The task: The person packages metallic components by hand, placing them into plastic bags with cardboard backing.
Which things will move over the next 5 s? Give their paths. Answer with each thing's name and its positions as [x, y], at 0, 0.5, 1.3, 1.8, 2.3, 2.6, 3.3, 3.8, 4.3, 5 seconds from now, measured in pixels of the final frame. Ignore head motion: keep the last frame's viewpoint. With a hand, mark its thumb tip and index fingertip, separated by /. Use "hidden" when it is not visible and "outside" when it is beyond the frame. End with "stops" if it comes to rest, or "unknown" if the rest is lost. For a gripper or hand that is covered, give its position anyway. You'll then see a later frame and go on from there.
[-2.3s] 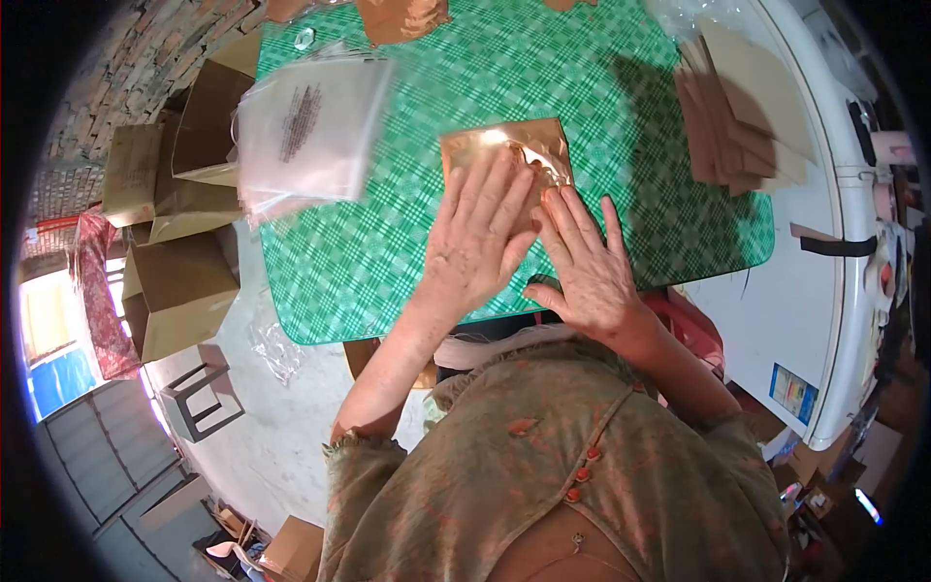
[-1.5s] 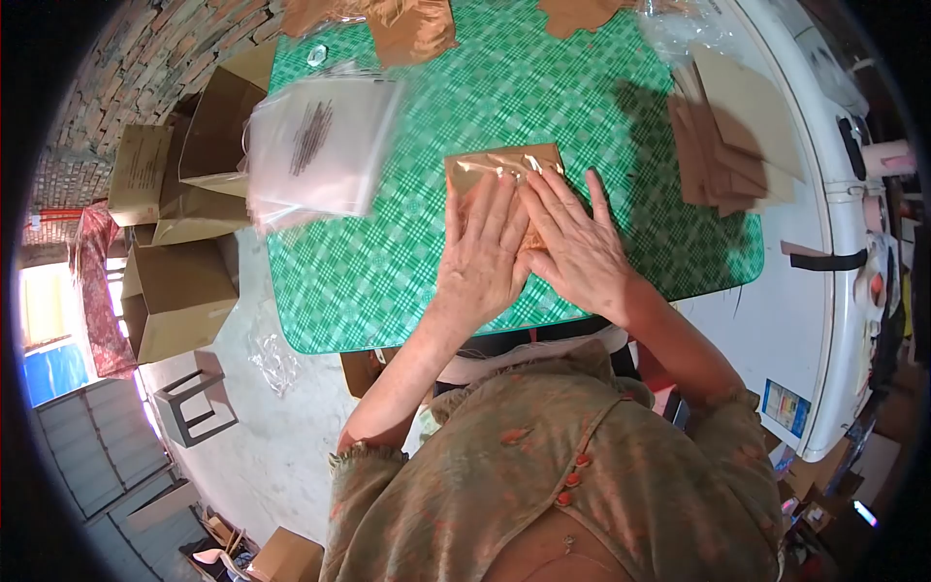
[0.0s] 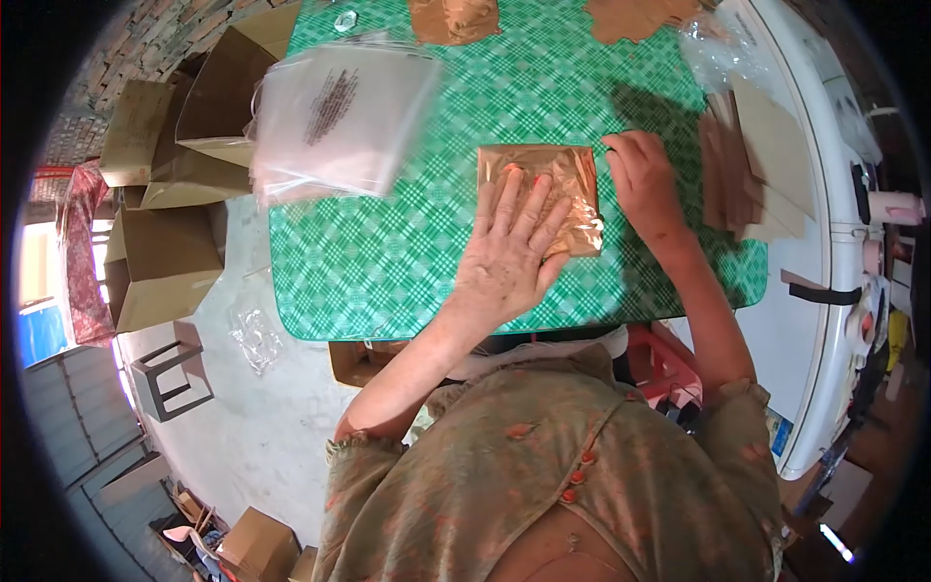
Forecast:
right hand: [608, 157]/[607, 146] [598, 171]/[604, 172] [593, 192]/[593, 209] [593, 197]/[592, 217] [589, 201]/[593, 220] [592, 201]/[599, 217] [591, 201]/[601, 217] [581, 150]/[592, 173] [597, 166]/[599, 146] [585, 192]/[582, 146]

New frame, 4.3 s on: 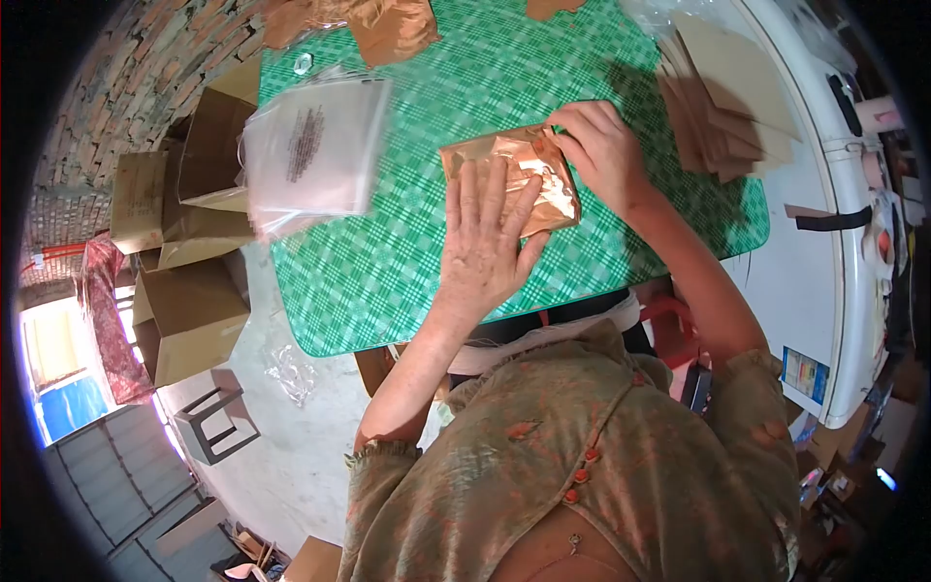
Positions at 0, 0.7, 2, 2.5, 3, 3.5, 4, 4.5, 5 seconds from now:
left hand: [544, 233]/[539, 177] [544, 233]/[538, 178] [541, 230]/[529, 179] [542, 234]/[528, 183] [541, 233]/[529, 185] [522, 223]/[506, 164] [449, 270]/[426, 246] [480, 219]/[480, 207] [481, 184]/[482, 177]
right hand: [554, 140]/[551, 119] [550, 167]/[537, 124] [513, 210]/[500, 153] [498, 172]/[478, 140] [516, 178]/[486, 134] [538, 247]/[536, 179] stops

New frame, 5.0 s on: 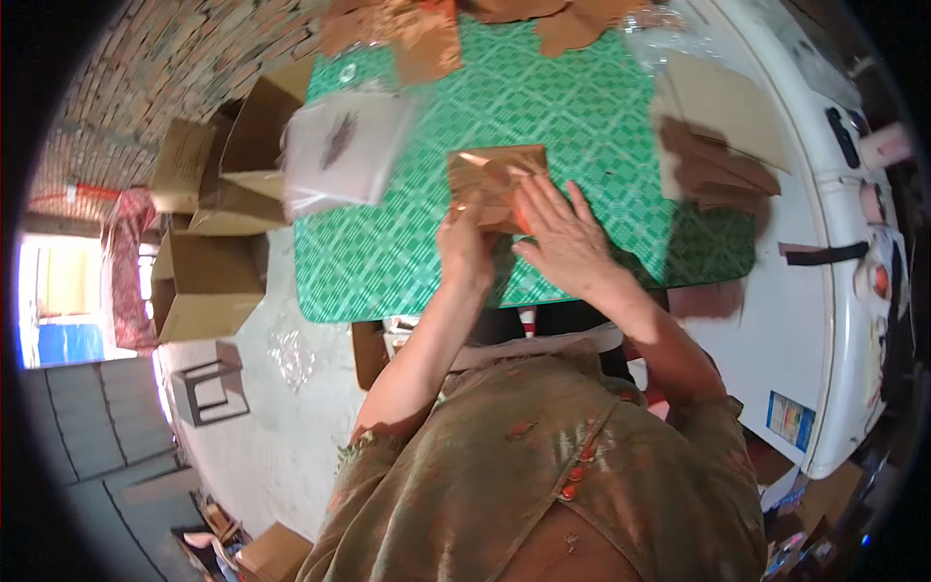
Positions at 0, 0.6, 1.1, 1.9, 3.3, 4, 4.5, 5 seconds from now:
folded copper foil balloon: [499, 189] [494, 187] [441, 211] [415, 221] [366, 249] [387, 202] [456, 159] [477, 128]
cardboard backing sheet: [727, 109] [727, 109] [727, 109] [736, 116] [517, 213] stops
small white ribbon coil: [346, 74] [346, 74] [346, 74] [346, 74] [343, 72] [482, 182] [479, 178] [476, 175]
left hand: [474, 191]/[478, 186] [472, 191]/[470, 184] [413, 221]/[409, 210] [388, 236]/[387, 226] [339, 267]/[343, 253] [358, 218]/[360, 206] [416, 183]/[421, 166] [449, 142]/[450, 124]
right hand: [515, 245]/[522, 187] [523, 242]/[534, 176] outside [683, 88]/[689, 98] [358, 70]/[356, 70] [497, 171]/[493, 166] [532, 146]/[518, 117] [540, 122]/[539, 115]

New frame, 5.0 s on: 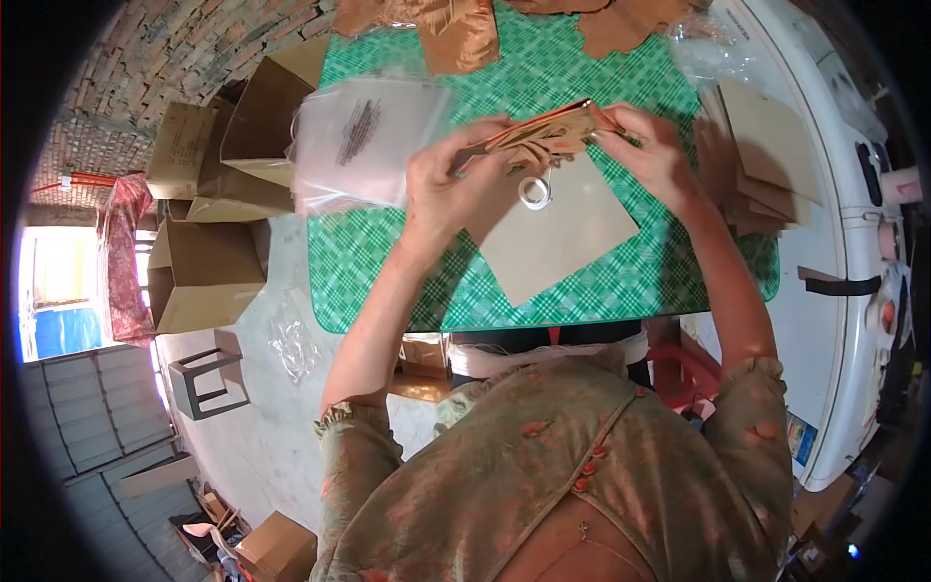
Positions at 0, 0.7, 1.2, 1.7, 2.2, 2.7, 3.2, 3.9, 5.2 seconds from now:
folded copper foil balloon: [532, 137] [552, 211] [561, 217] [568, 225] [558, 222] [552, 218] [551, 219] [562, 222] [544, 217]
left hand: [506, 152]/[506, 131] [516, 220]/[518, 207] [515, 222]/[519, 211] [523, 218]/[527, 207] [508, 236]/[527, 206] [482, 210]/[480, 186] [504, 187]/[491, 194] [503, 186]/[504, 186] [569, 242]/[558, 184]
right hand: [597, 135]/[596, 127] [615, 221]/[598, 197] [604, 180]/[594, 152] [565, 160]/[562, 159] [560, 153]/[572, 158] [552, 145]/[560, 149] [543, 145]/[560, 150] [548, 154]/[560, 153] [558, 157]/[562, 152]

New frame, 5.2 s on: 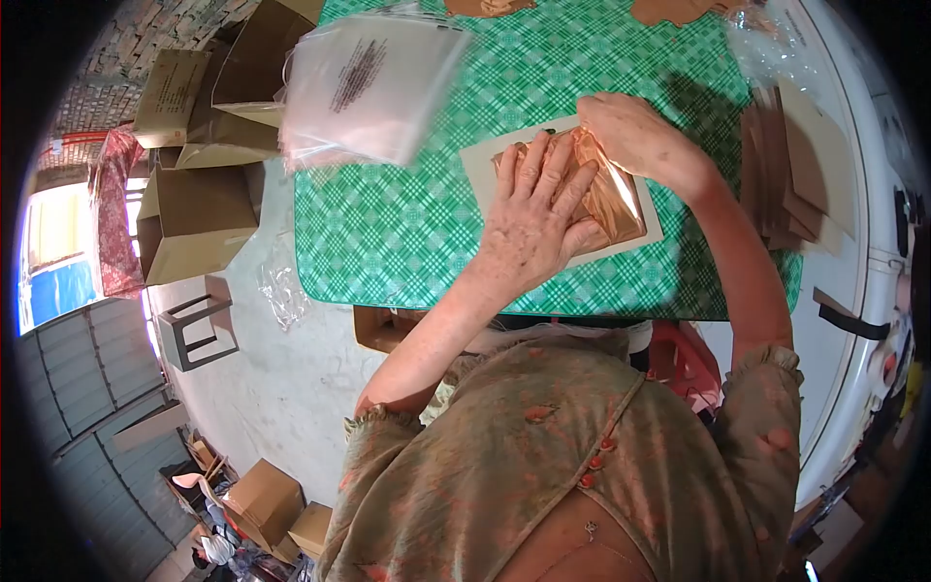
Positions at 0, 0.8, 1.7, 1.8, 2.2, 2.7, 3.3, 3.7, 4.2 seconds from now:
folded copper foil balloon: [569, 194] [574, 194] [577, 198] [576, 198] [569, 193] [566, 188] [571, 206] [582, 265] [581, 292]
cardboard backing sheet: [561, 195] [561, 195] [561, 195] [561, 195] [561, 195] [566, 190] [570, 215] [580, 286] [583, 315]
left hand: [594, 227]/[591, 159] [506, 137]/[494, 140] [535, 153]/[526, 122] [571, 175]/[569, 130] [601, 219]/[595, 150] [588, 207]/[594, 151] [591, 223]/[609, 171] [594, 281]/[621, 235] [592, 312]/[622, 270]
right hand: [592, 126]/[597, 121] [590, 119]/[600, 119] [596, 128]/[598, 123] [597, 128]/[597, 122] [593, 125]/[596, 119] [587, 219]/[608, 145] [597, 197]/[598, 139] [645, 292]/[658, 251] [609, 324]/[576, 312]

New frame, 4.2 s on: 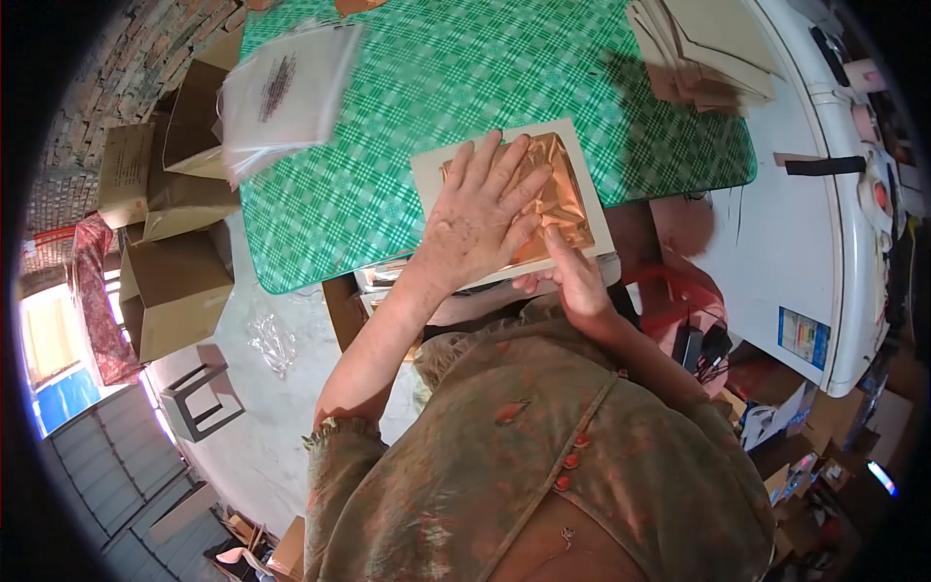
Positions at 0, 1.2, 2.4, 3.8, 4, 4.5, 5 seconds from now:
folded copper foil balloon: [516, 202] [528, 205] [626, 201] [623, 212] [623, 204] [621, 174] [569, 217]
cardboard backing sheet: [512, 205] [516, 205] [618, 200] [618, 211] [618, 204] [620, 174] [566, 217]
clear plastic bag: hidden [285, 97] [404, 131] [447, 126] [445, 125] [441, 124] [435, 135]
left hand: [533, 217]/[546, 165] [311, 106]/[299, 106] [463, 162]/[446, 140] [478, 181]/[470, 173] [482, 183]/[470, 172] [490, 159]/[475, 156] [501, 164]/[485, 162]
right hand: [556, 224]/[524, 231] [549, 229]/[531, 220] [642, 229]/[605, 217] [639, 236]/[597, 237] [635, 235]/[608, 228] [643, 195]/[618, 207] [592, 227]/[573, 247]

